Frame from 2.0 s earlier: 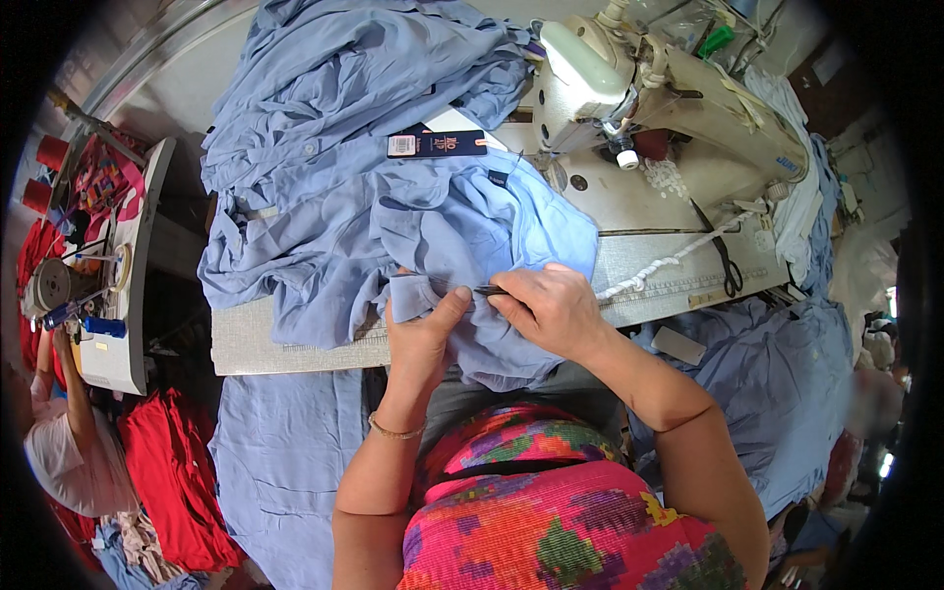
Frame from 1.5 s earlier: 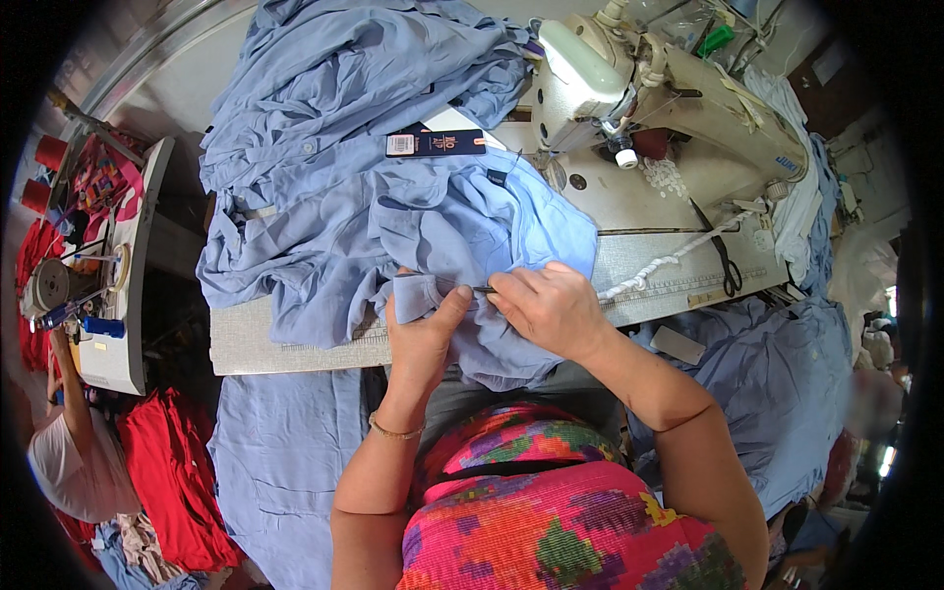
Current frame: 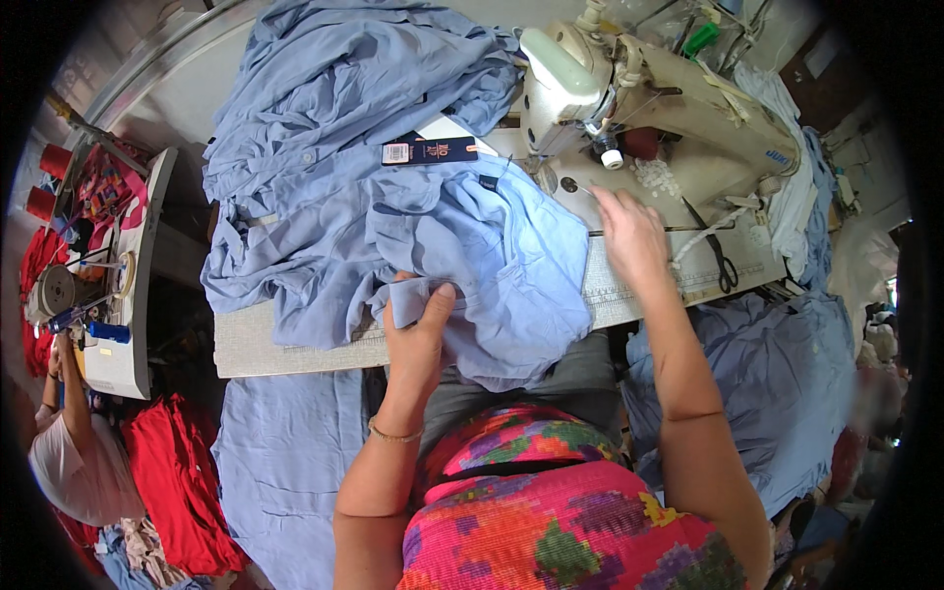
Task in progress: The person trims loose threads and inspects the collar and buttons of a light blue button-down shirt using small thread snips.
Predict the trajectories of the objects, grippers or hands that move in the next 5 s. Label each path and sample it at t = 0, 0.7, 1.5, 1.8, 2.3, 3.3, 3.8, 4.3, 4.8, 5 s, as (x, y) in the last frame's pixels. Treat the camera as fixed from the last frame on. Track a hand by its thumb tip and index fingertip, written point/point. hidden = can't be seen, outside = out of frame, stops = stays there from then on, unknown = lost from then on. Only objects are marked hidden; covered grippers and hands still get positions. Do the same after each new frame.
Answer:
thread snips with white cord: (615, 211) (623, 212) (623, 212) (623, 212) (623, 212) (586, 241) (504, 284) stops
left hand: (448, 286)/(439, 273) (451, 294)/(448, 284) (460, 287)/(458, 285) (461, 286)/(461, 286) (467, 292)/(470, 293) (467, 284)/(472, 283) stops
right hand: (597, 213)/(592, 193) (492, 257)/(483, 254) (483, 269)/(488, 262) (494, 257)/(489, 249) (466, 274)/(456, 257) (589, 251)/(576, 229) (504, 303)/(507, 276) (499, 302)/(503, 278) stops

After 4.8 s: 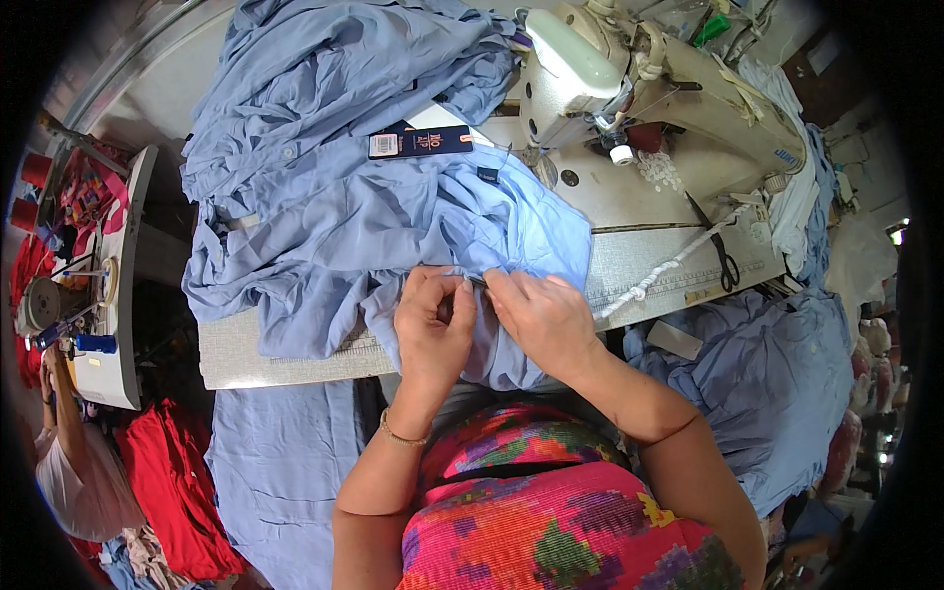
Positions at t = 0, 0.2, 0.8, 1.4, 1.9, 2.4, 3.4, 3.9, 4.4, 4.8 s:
light blue button-down shirt: (407, 264) (408, 264) (407, 263) (408, 262) (408, 264) (416, 257) (408, 259) (398, 263) (389, 266) (381, 271)
thread snips with white cord: (499, 289) (498, 289) (500, 288) (500, 288) (613, 221) (638, 212) stops
left hand: (466, 286)/(461, 287) (466, 286)/(461, 287) (465, 285)/(462, 286) (465, 288)/(463, 288) (461, 284)/(462, 279) (473, 289)/(472, 282) (421, 288)/(415, 271) (408, 309)/(398, 296) (355, 319)/(342, 299) (363, 324)/(362, 302)
right hand: (499, 298)/(497, 285) (500, 298)/(496, 285) (494, 299)/(497, 283) (493, 297)/(498, 287) (590, 223)/(584, 197) (488, 298)/(488, 279) (458, 302)/(437, 250) (453, 266)/(438, 245) (445, 277)/(434, 235) (393, 354)/(392, 330)

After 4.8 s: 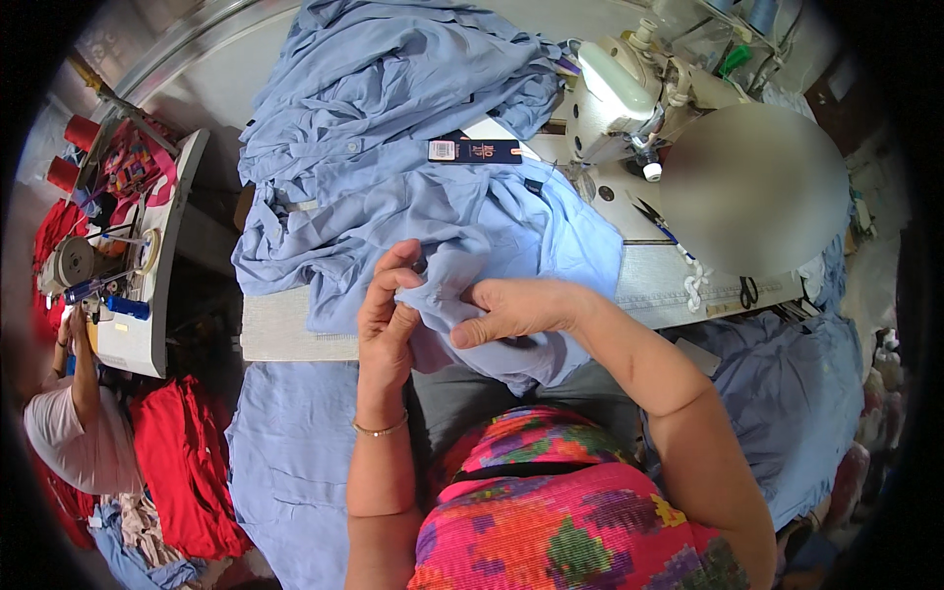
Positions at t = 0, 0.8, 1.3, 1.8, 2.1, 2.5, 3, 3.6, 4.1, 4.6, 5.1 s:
light blue button-down shirt: (438, 258) (452, 256) stops
left hand: (419, 304)/(419, 284) (510, 308)/(493, 290) (499, 308)/(490, 286) (481, 283)/(476, 264) (493, 290)/(479, 269) (484, 286)/(470, 263) (477, 286)/(467, 262) (478, 288)/(465, 264) (476, 287)/(468, 265) (488, 293)/(483, 268) (503, 304)/(488, 262)
right hand: (443, 334)/(438, 317) (508, 266)/(500, 236) (495, 340)/(463, 279) (518, 285)/(517, 278) (519, 284)/(521, 278) (528, 272)/(535, 269) (514, 282)/(514, 274) (552, 257)/(557, 255) (527, 318)/(529, 248) (541, 271)/(518, 243) (530, 289)/(526, 222)

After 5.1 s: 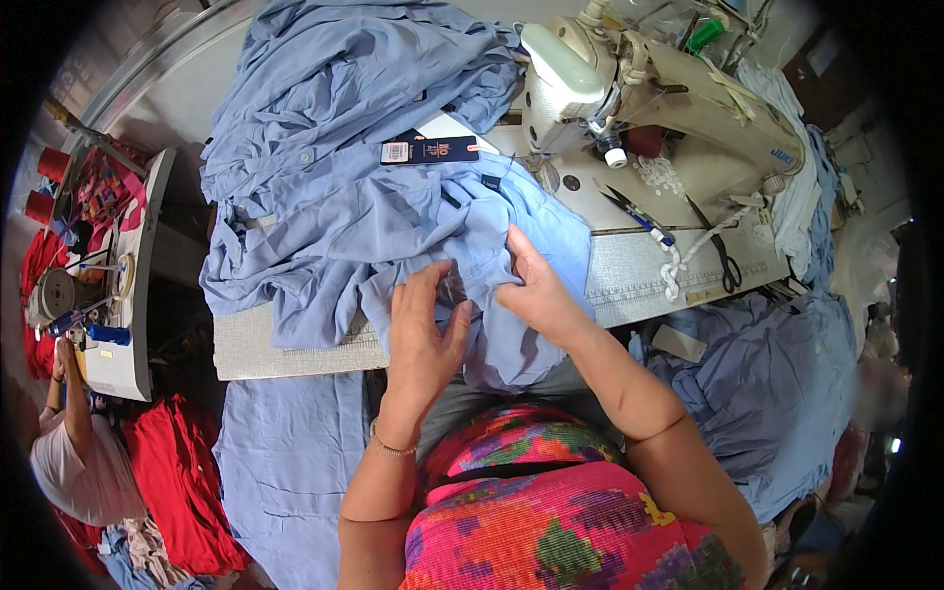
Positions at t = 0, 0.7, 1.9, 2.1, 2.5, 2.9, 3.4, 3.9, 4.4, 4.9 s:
left hand: (465, 308)/(445, 266) (453, 298)/(449, 285) unknown
right hand: (492, 290)/(485, 220) (544, 288)/(508, 232) (556, 201)/(565, 198) (496, 276)/(494, 262) (495, 252)/(497, 246) (505, 258)/(511, 252) (481, 261)/(487, 257) (496, 273)/(493, 267) (503, 239)/(508, 234) (517, 268)/(511, 257)

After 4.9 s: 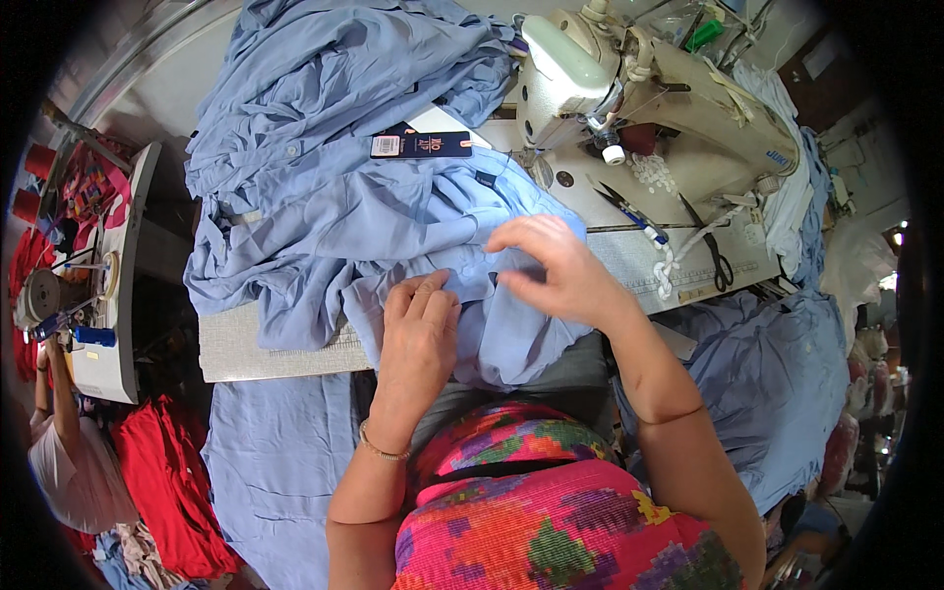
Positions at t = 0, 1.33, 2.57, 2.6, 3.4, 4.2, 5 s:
thread snips with white cord: (631, 212) (631, 212) (631, 212) (631, 212) (631, 212) (631, 212) (569, 280)
left hand: (452, 307)/(450, 300) (454, 303)/(451, 295) (437, 248)/(429, 243) (437, 249)/(428, 243) (456, 286)/(452, 280) (454, 307)/(457, 303) (460, 300)/(461, 284)
right hand: (511, 266)/(505, 254) (507, 275)/(486, 267) (469, 269)/(454, 233) (469, 271)/(452, 232) (473, 295)/(445, 251) (463, 289)/(447, 257) (523, 305)/(513, 262)

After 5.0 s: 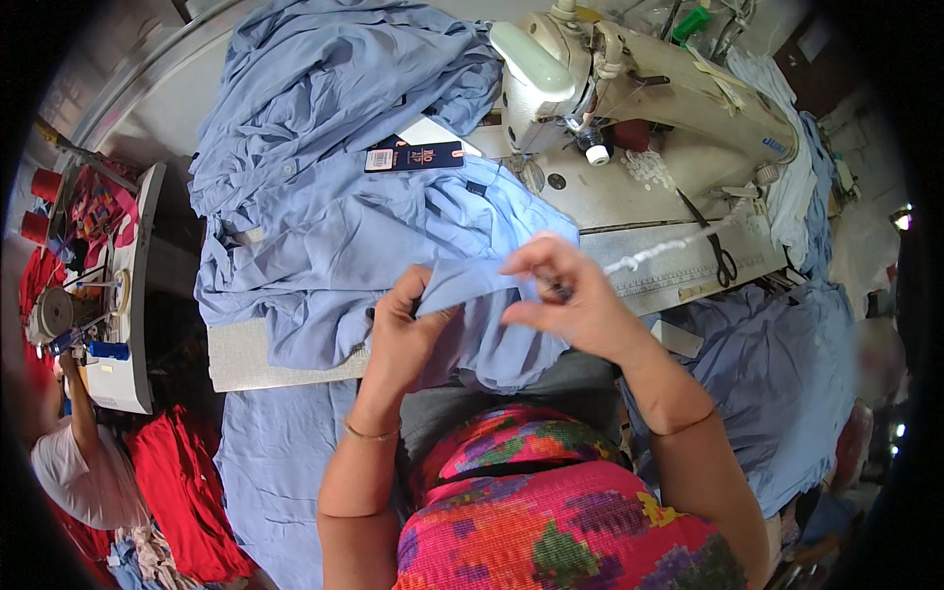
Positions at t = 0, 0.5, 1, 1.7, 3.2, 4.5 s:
thread snips with white cord: (558, 285) (523, 358) (520, 315) (507, 302) (502, 302) (517, 298)
left hand: (456, 307)/(456, 291) (448, 353)/(459, 340) (463, 331)/(466, 312) (457, 296)/(467, 293) (457, 296)/(467, 296) (457, 289)/(468, 287)
right hand: (516, 310)/(504, 268) (503, 336)/(499, 333) (499, 308)/(482, 294) (503, 321)/(501, 289) (501, 315)/(501, 285) (502, 313)/(498, 278)

